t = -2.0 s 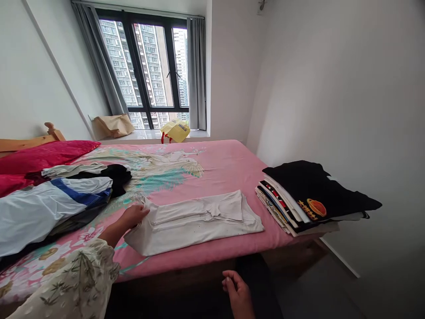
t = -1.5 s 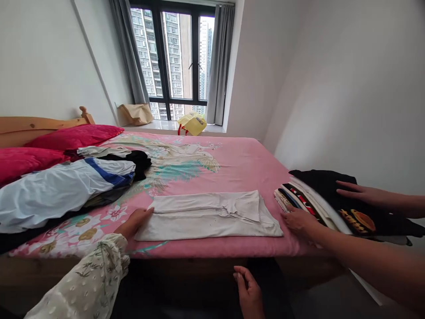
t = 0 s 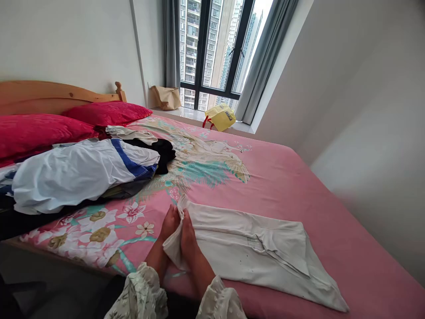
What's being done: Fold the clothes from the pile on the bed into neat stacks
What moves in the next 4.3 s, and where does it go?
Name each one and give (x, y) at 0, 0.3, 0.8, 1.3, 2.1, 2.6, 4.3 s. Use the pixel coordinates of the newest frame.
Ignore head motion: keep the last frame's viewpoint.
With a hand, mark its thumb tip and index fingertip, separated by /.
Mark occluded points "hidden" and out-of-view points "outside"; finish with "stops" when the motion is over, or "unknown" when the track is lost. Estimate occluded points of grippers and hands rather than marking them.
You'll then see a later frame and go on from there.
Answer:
white T-shirt with black lettering: (249, 248) (247, 249) (252, 250) (254, 250) (244, 246) (242, 240) (294, 250)
left hand: (178, 202)/(189, 204) (169, 205)/(186, 205) (179, 203)/(191, 199) (213, 227)/(208, 210) (204, 216)/(202, 204) (201, 203)/(196, 202) (311, 220)/(302, 220)

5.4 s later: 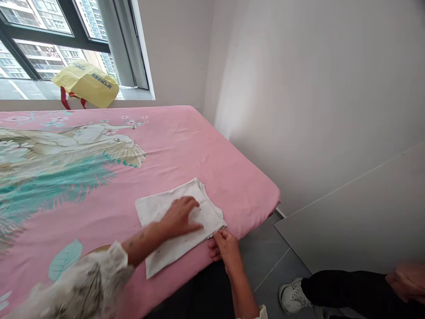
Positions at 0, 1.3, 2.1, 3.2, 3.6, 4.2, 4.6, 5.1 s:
white T-shirt with black lettering: (178, 223) (181, 220) (179, 223) (172, 191) (150, 242) (145, 247) stops
left hand: (200, 224)/(200, 206) (175, 245)/(175, 221) (140, 240)/(132, 231) (168, 208)/(177, 194) outside/(148, 290) (129, 287)/(132, 257) (122, 251)/(123, 232) (131, 239)/(113, 223)
right hand: (213, 229)/(213, 237) (195, 226)/(197, 210) unknown

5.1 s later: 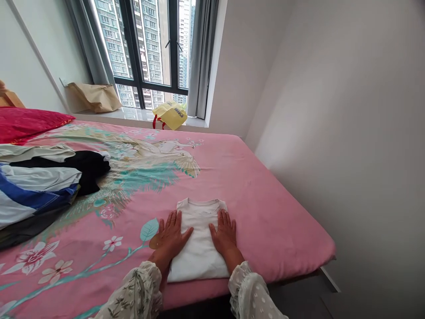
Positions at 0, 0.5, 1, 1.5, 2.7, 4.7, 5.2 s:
white T-shirt with black lettering: (199, 239) (199, 239) (199, 239) (199, 239) (199, 239) outside (279, 313)
left hand: (191, 228)/(180, 212) (190, 227)/(181, 212) (173, 286)/(174, 261) (165, 305)/(160, 275) (160, 308)/(160, 279) outside/(164, 314) outside/(248, 297)
right hand: (212, 224)/(220, 212) (212, 223)/(221, 211) (238, 264)/(241, 247) (271, 318)/(259, 292) (242, 296)/(247, 267) unknown

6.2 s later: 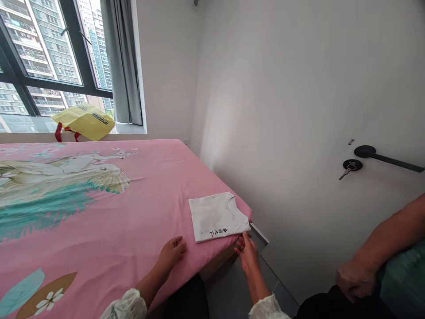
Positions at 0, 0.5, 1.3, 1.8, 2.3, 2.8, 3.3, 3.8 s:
white T-shirt with black lettering: (217, 216) (215, 223) (220, 201) (215, 212) (216, 212) stops
left hand: (187, 242)/(185, 238) (205, 243)/(205, 236) (201, 204)/(193, 196) (181, 251)/(179, 243) (184, 233)/(182, 233) (207, 218)/(206, 224) (195, 199)/(194, 200) (200, 203)/(199, 197)
right hand: (243, 230)/(242, 234) (235, 229)/(226, 226) (245, 200)/(239, 197) (221, 240)/(221, 236) (209, 241)/(208, 226) (211, 237)/(207, 223) (210, 241)/(205, 227) (206, 241)/(205, 228)

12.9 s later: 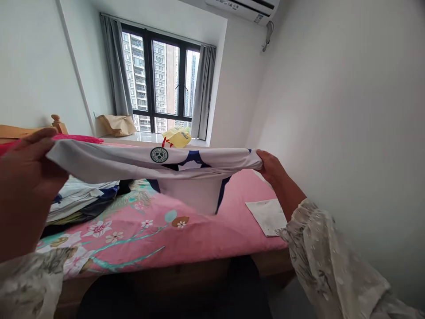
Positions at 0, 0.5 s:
white shirt with blue trim: (183, 173) (187, 233)
right hand: (257, 152)/(256, 155) (209, 258)/(211, 260)

